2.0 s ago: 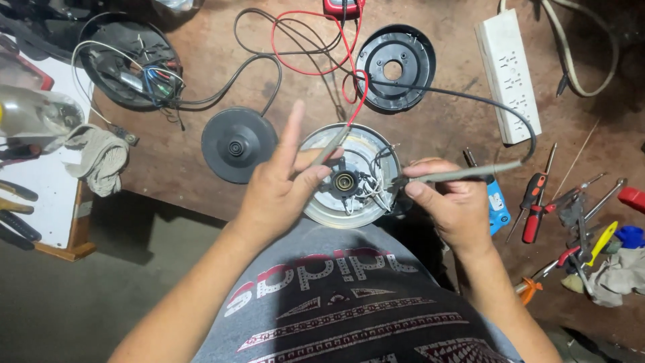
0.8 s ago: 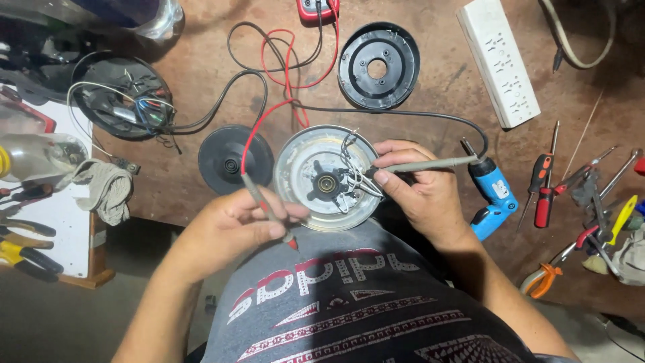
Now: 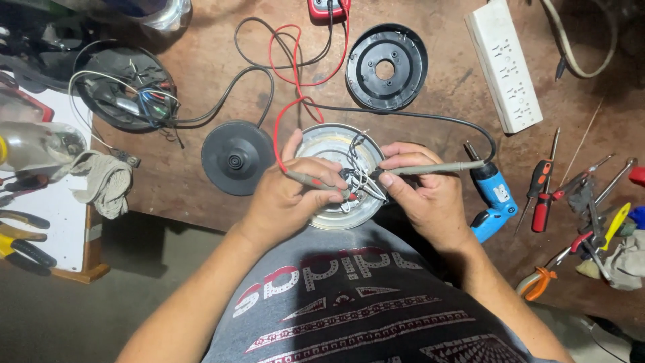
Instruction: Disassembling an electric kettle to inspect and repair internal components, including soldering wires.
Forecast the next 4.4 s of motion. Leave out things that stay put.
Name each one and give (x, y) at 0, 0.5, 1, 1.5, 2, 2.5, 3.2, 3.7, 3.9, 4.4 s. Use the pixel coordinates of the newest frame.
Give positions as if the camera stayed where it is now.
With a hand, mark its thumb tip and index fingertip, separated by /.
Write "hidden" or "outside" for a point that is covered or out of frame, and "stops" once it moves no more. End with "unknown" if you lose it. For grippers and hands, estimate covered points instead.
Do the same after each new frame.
stainless steel electric kettle: (336, 176) (336, 176) (336, 176) (336, 176) (336, 176) (336, 176) (332, 193) (340, 198) (336, 196) (304, 218)
gray multimeter probe with red lead: (316, 184) (322, 187) (321, 187) (321, 184) (287, 163) (278, 167) (202, 126) (182, 134) (176, 137) (176, 153)
gray multimeter probe with black lead: (425, 169) (425, 173) (426, 172) (428, 170) (442, 148) (429, 148) (419, 155) stops
left hand: (346, 199)/(333, 188) (348, 198)/(343, 190) (348, 197)/(342, 191) (349, 197)/(335, 190) (291, 149)/(303, 155) (280, 151)/(291, 155) (211, 127)/(220, 124) (191, 145)/(176, 128) (200, 155)/(173, 133) (304, 221)/(271, 137)
right hand: (379, 175)/(382, 164) (386, 178)/(384, 171) (384, 177)/(383, 170) (382, 175)/(384, 166) (408, 161)/(401, 157) (433, 168)/(446, 152) (392, 181)/(385, 183) (391, 184)/(384, 184) (394, 185)/(386, 183) (364, 204)/(375, 151)

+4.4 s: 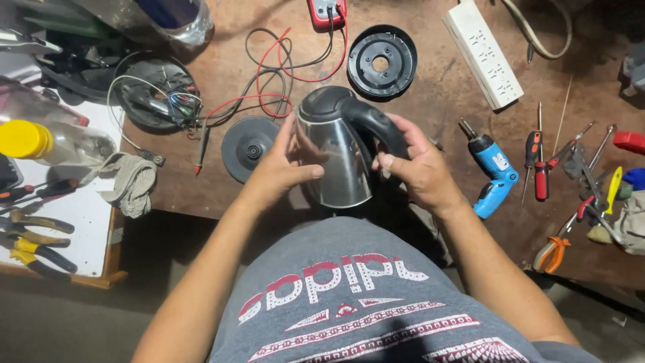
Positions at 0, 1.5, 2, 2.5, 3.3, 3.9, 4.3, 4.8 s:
stainless steel electric kettle: (335, 149) (357, 169) (352, 169) (346, 168) (301, 144) (311, 140) (319, 140) (299, 112)
left hand: (329, 175)/(293, 109) (343, 202)/(338, 143) (341, 205)/(330, 145) (333, 194)/(334, 184) (317, 165)/(317, 129) (326, 166)/(333, 125) (327, 173)/(333, 125) (322, 178)/(332, 97)
right hand: (381, 159)/(386, 112) (389, 209)/(379, 189) (384, 207)/(376, 197) (382, 206)/(376, 198) (395, 210)/(391, 200) (411, 213)/(403, 198) (412, 218)/(410, 205) (376, 199)/(380, 183)

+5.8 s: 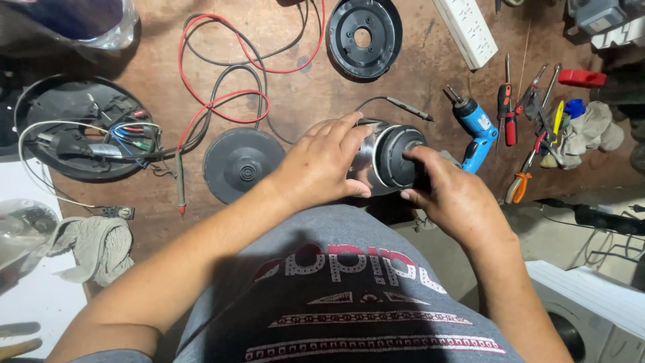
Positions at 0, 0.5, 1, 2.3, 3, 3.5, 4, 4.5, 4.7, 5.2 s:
stainless steel electric kettle: (379, 156) (370, 163) (368, 168) (366, 170) (361, 175) (356, 179) (367, 176) (354, 180) (336, 183) (292, 196)
left hand: (363, 199)/(367, 130) (346, 202)/(350, 136) (350, 204)/(351, 148) (372, 186)/(371, 144) (357, 199)/(364, 162) (339, 199)/(344, 157) (333, 188)/(327, 161) (384, 217)/(303, 202) (348, 226)/(291, 208) (296, 253)/(278, 237)
right hand: (404, 195)/(407, 149) (403, 190)/(424, 190) (412, 220)/(425, 226) (400, 204)/(404, 185) (389, 221)/(395, 211) (390, 233)/(389, 208) (408, 227)/(390, 199) (387, 234)/(356, 227) (391, 203)/(361, 195) (386, 151)/(369, 137)

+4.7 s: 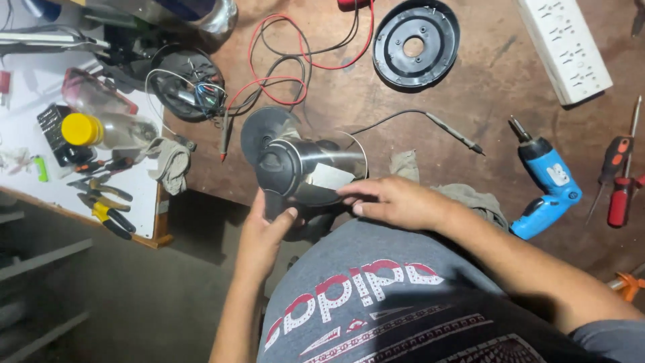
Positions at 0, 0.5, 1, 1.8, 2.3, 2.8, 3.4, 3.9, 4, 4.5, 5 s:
stainless steel electric kettle: (312, 169) (286, 169) (242, 183) (256, 195) (266, 197) (262, 194) (305, 169) (344, 177) (337, 176) (300, 174) (331, 181)
left hand: (299, 207)/(269, 176) (263, 217)/(260, 200) (234, 243)/(237, 229) (244, 249)/(247, 235) (248, 249)/(254, 241) (250, 247)/(257, 240) (299, 216)/(304, 214) (340, 186)/(342, 185) (327, 193)/(327, 189) (282, 173)/(276, 148) (292, 171)/(296, 157)
right hand: (359, 210)/(337, 191) (398, 167)/(389, 148) (443, 89)/(447, 55) (451, 87)/(467, 57) (330, 194)/(328, 193) (354, 205)/(359, 212) (361, 186)/(343, 140) (382, 139)/(366, 118) (374, 136)/(358, 119) (347, 127)/(336, 114) (393, 154)/(381, 136)

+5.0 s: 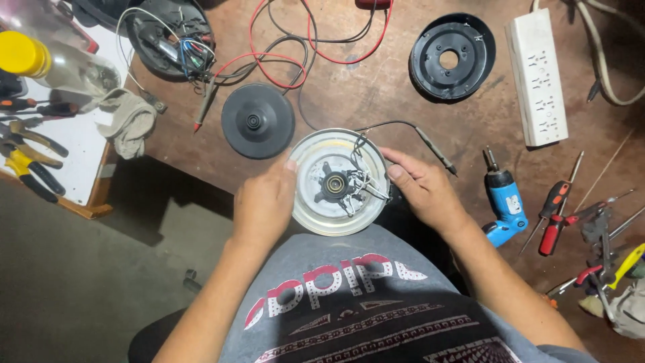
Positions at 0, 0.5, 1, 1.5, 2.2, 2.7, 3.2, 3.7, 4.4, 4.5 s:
stainless steel electric kettle: (338, 183) (360, 175) (357, 184) (357, 188) (356, 190) (346, 211) stops
black plastic kettle bottom cover with center hole: (451, 57) (451, 57) (444, 66) (495, 52) (451, 76) (360, 99) (296, 105) (271, 135) (242, 185) (208, 195)
left hand: (288, 164)/(291, 149) (322, 152)/(327, 129) (318, 161)/(325, 137) (317, 170)/(325, 144) (318, 171)/(327, 143) (314, 145)/(326, 129) (312, 119)/(322, 104) (298, 151)/(317, 134) (288, 131)/(313, 124) (291, 130)/(312, 132)
right hand: (389, 166)/(379, 147) (436, 123)/(434, 118) (457, 97)/(453, 103) (495, 62)/(531, 41) (412, 118)/(426, 89) (422, 103)/(429, 41) (411, 152)/(416, 139) (354, 206)/(360, 201) (350, 222)/(350, 218) (349, 217)/(349, 212)

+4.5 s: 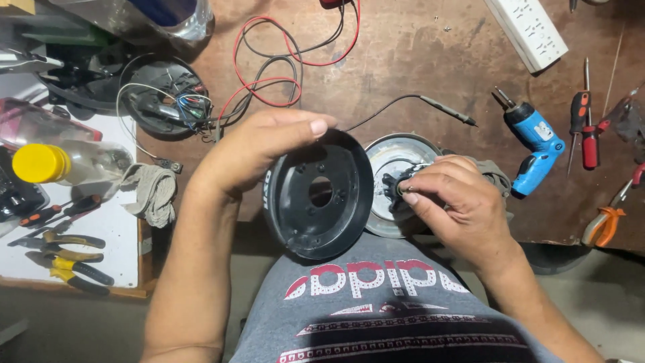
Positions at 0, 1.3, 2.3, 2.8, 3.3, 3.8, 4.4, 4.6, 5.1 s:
black plastic kettle bottom cover with center hole: (319, 194) (328, 228) (425, 287) (459, 282) (461, 273) (470, 270) (472, 270) (476, 271) (440, 260)
left hand: (327, 130)/(341, 128) (353, 276)/(303, 198) (349, 285)/(390, 261) (420, 290)/(400, 244) (447, 281)/(378, 247) (468, 278)/(396, 231) (467, 283)/(386, 245) (476, 287)/(387, 244) (491, 270)/(364, 241)
right hand: (406, 194)/(404, 188) (382, 179)/(382, 173) (390, 211)/(399, 203) (402, 249)/(421, 238) (401, 237)/(420, 230) (413, 233)/(406, 231) (414, 245)/(409, 249) (416, 245)/(411, 250) (393, 237)/(388, 239)

